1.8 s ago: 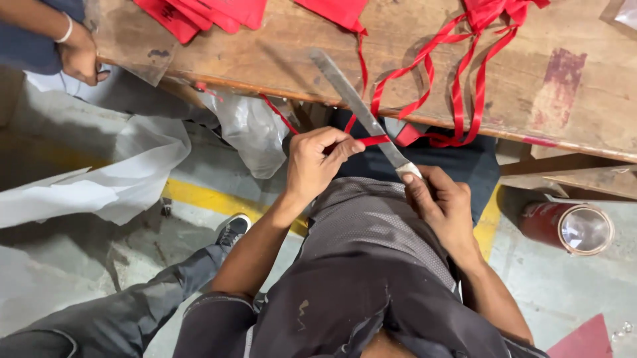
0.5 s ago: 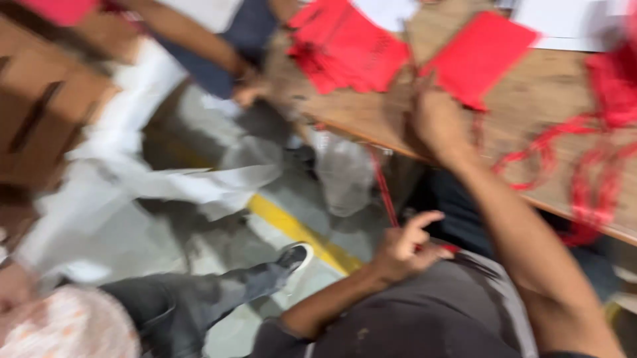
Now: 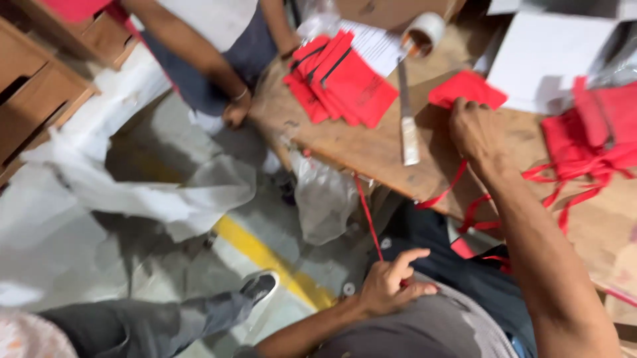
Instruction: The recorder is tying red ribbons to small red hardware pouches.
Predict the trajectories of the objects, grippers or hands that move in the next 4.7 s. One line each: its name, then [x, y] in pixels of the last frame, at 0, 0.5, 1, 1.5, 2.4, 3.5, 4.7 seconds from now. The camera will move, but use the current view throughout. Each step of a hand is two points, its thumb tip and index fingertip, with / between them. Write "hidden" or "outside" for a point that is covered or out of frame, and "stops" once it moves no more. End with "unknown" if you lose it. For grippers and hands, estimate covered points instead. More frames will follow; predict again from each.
red hardware pouch: [468, 92] [506, 105] [547, 120] stops
red hardware pouch: [358, 85] [358, 85] [358, 85] [342, 96] [468, 177] [442, 162] [442, 162]
long red satin ribbon: [383, 264] [375, 261] [372, 260] [357, 255] [363, 193] [405, 255] [411, 239]
left hand: [432, 291]/[423, 251] [407, 280]/[411, 256] [411, 276]/[414, 253] [398, 266]/[400, 246] [395, 180]/[391, 166] [438, 249]/[439, 281] [432, 258]/[434, 248]

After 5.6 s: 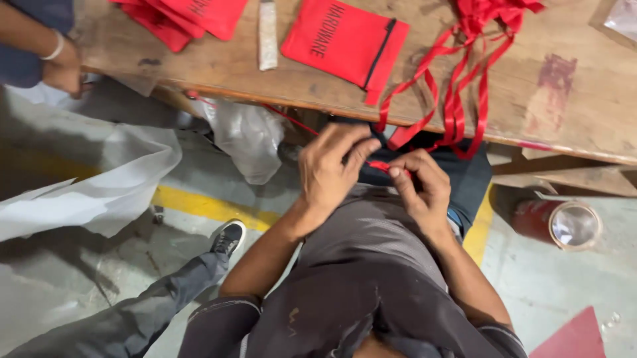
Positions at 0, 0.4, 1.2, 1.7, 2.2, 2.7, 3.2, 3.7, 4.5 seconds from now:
red hardware pouch: [344, 44] [344, 46] [345, 60] [348, 74] [351, 76] [351, 77] [349, 77] [351, 75] [366, 68]
long red satin ribbon: [373, 164] [370, 170] [366, 173] [367, 171] [367, 172] [366, 172] [361, 172] [358, 171] [319, 138]
left hand: [376, 142]/[366, 139] [358, 110]/[367, 105] [359, 112]/[357, 111] [338, 133]/[346, 122] [355, 141]/[358, 130] [355, 145]/[358, 132] [355, 147]/[355, 132] [357, 147]/[357, 130] [354, 136]/[353, 128]
right hand: [391, 170]/[392, 167] [401, 165]/[399, 164] [393, 168]/[391, 167] [401, 154]/[394, 160] [395, 151]/[392, 163] [395, 151]/[388, 161] [376, 144]/[373, 153] [378, 140]/[372, 152] [374, 136]/[388, 117]

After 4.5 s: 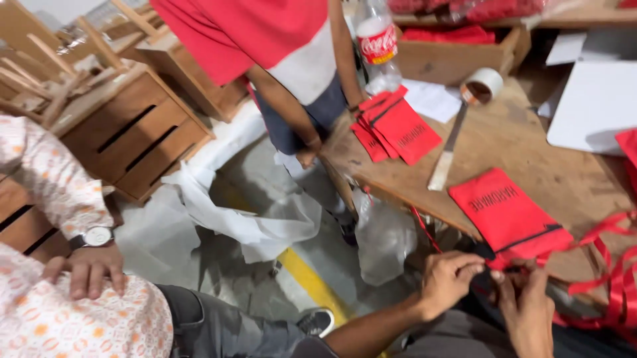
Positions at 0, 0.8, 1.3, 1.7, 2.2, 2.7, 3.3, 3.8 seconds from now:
red hardware pouch: [506, 216] [506, 215] [496, 217] [525, 220] [447, 226] [470, 309] [450, 307] [480, 327]
long red satin ribbon: [443, 255] [440, 241] [455, 261] [466, 259] [432, 279] [404, 251] [405, 260] [410, 275]
left hand: [478, 265]/[479, 258] [479, 262]/[472, 255] [480, 266]/[501, 265] [496, 286]/[502, 289] [446, 248]/[460, 246] [457, 256]/[473, 260] [467, 265]/[482, 268] [484, 305]/[490, 313]
right hand: [497, 275]/[516, 264] [493, 282]/[492, 257] [489, 256]/[494, 252] [505, 253]/[513, 240] [489, 237]/[483, 231] [523, 255]/[536, 251] [510, 288]/[494, 273] [506, 289]/[501, 280]

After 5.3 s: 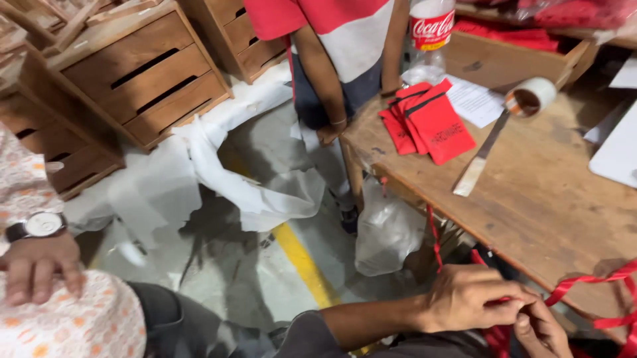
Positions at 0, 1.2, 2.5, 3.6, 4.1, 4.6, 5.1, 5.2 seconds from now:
red hardware pouch: [493, 318] [477, 291] [494, 308] [499, 284] [503, 286] [620, 297] outside outside
long red satin ribbon: [439, 264] [429, 254] [436, 268] [454, 259] [453, 261] [508, 311] [500, 287] [512, 295]
left hand: [513, 309]/[518, 298] [494, 299]/[492, 297] [512, 313]/[512, 305] [497, 291]/[502, 295] [496, 294]/[497, 297] [489, 312]/[486, 319] [494, 291]/[497, 291] [506, 301]/[508, 299]
right hand: [514, 311]/[503, 291] [538, 316]/[536, 313] [528, 304]/[522, 305] [516, 305]/[527, 297] [528, 314]/[534, 315] outside outside [595, 205]/[593, 197]

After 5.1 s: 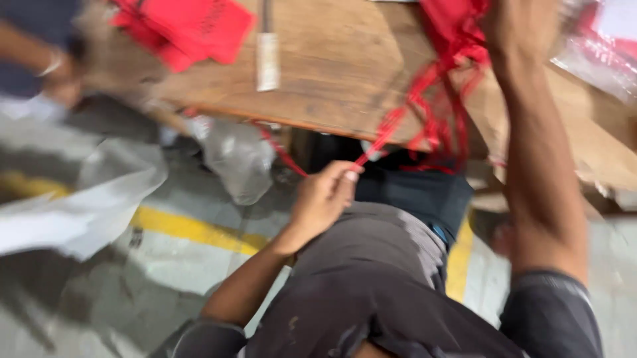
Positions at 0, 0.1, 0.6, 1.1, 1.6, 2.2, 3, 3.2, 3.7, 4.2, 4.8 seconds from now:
long steel knife with white taped handle: [267, 35] [267, 35] [273, 27] hidden hidden [401, 149] [468, 108] [515, 123] [569, 98] [547, 77] [547, 77]
red hardware pouch: [463, 15] outside stops
red hardware pouch: [209, 24] [209, 24] [209, 24] [209, 24] [209, 24] [209, 24] [209, 24] [209, 24] [209, 24] [209, 24] [282, 74]
long red satin ribbon: [358, 164] [371, 164] [344, 183] [366, 165] [359, 169] [381, 151] [424, 116] [332, 103] [328, 129] [303, 155] [290, 183]
left hand: [354, 173]/[359, 168] [368, 174]/[371, 168] [373, 183]/[373, 175] [377, 171]/[374, 171] [352, 164]/[350, 169] [380, 145]/[384, 123] [422, 112]/[430, 111] [410, 92]/[416, 93] [348, 127]/[336, 102] [319, 144]/[309, 126] [307, 170]/[302, 156]
right hand: [477, 33]/[471, 22] [401, 28]/[397, 19] [290, 53]/[303, 50] unknown

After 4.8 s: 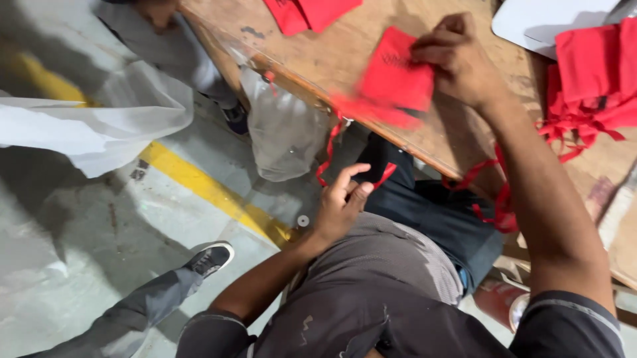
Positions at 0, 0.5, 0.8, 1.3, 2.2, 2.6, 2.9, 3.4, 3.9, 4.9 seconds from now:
red hardware pouch: [393, 78] [407, 78] [415, 84] [415, 84] [438, 100] [428, 102] [414, 105] [413, 99] [422, 99] [411, 102]
long red satin ribbon: [346, 189] [365, 195] [374, 175] [429, 196] [428, 202] [414, 200] [405, 206] [410, 204] [419, 205] [405, 200]
left hand: [371, 183]/[367, 165] [394, 194]/[394, 179] [407, 174]/[411, 177] [442, 168]/[451, 152] [427, 166]/[454, 155] [425, 163]/[437, 147] [425, 162]/[423, 147] [419, 157]/[419, 145] [430, 157]/[432, 146] [401, 149]/[404, 140]
right hand: [429, 66]/[414, 46] [407, 100]/[406, 57] [467, 113]/[463, 100] [483, 185]/[470, 178] [437, 190]/[426, 187] [428, 191]/[416, 185] [424, 194]/[412, 188] [429, 188]/[425, 176] [438, 187]/[435, 181] [437, 166]/[426, 177]

